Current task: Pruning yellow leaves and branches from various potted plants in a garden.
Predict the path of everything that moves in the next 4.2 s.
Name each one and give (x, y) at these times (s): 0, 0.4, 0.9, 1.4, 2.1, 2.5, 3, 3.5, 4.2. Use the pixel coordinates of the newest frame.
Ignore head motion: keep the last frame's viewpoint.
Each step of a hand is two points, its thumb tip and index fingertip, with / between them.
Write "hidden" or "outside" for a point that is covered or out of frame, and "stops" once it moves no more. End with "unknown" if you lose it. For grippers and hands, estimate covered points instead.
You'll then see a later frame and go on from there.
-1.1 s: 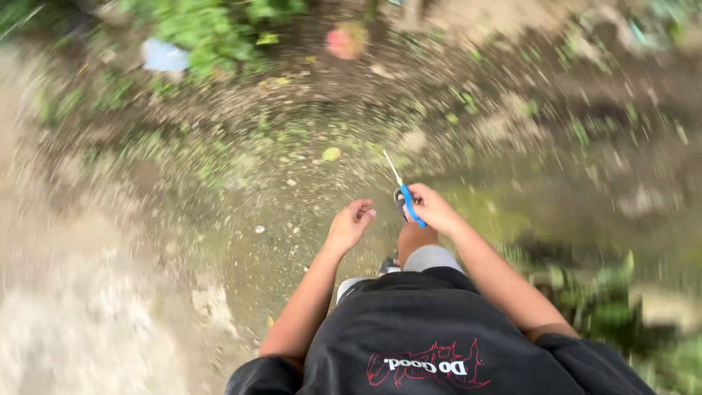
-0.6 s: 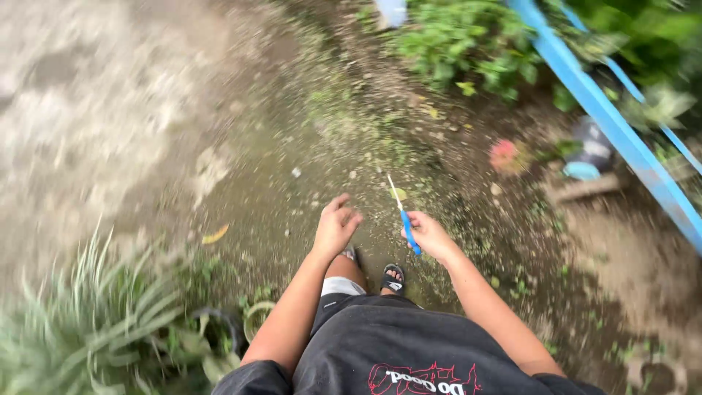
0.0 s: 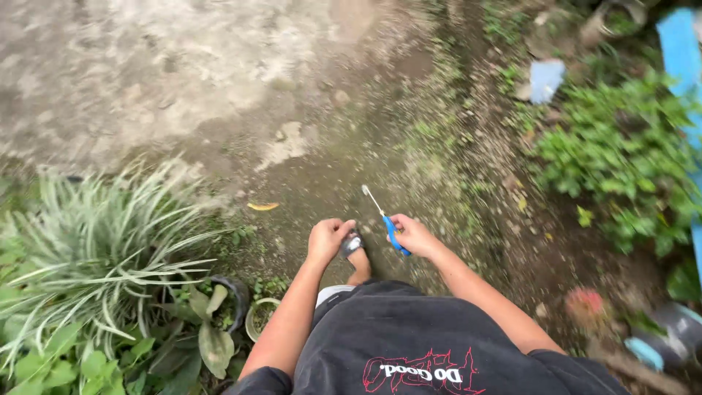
blue-handled scissors: (387, 224) (292, 138) (198, 70) (87, 21) outside outside outside outside outside
left hand: (352, 226)/(347, 233) (267, 164)/(265, 164) (202, 120)/(200, 123) (106, 73)/(115, 76) outside outside outside outside outside
right hand: (386, 235)/(386, 221) (297, 150)/(293, 141) (206, 67)/(200, 72) (95, 18)/(93, 27) outside outside outside outside outside

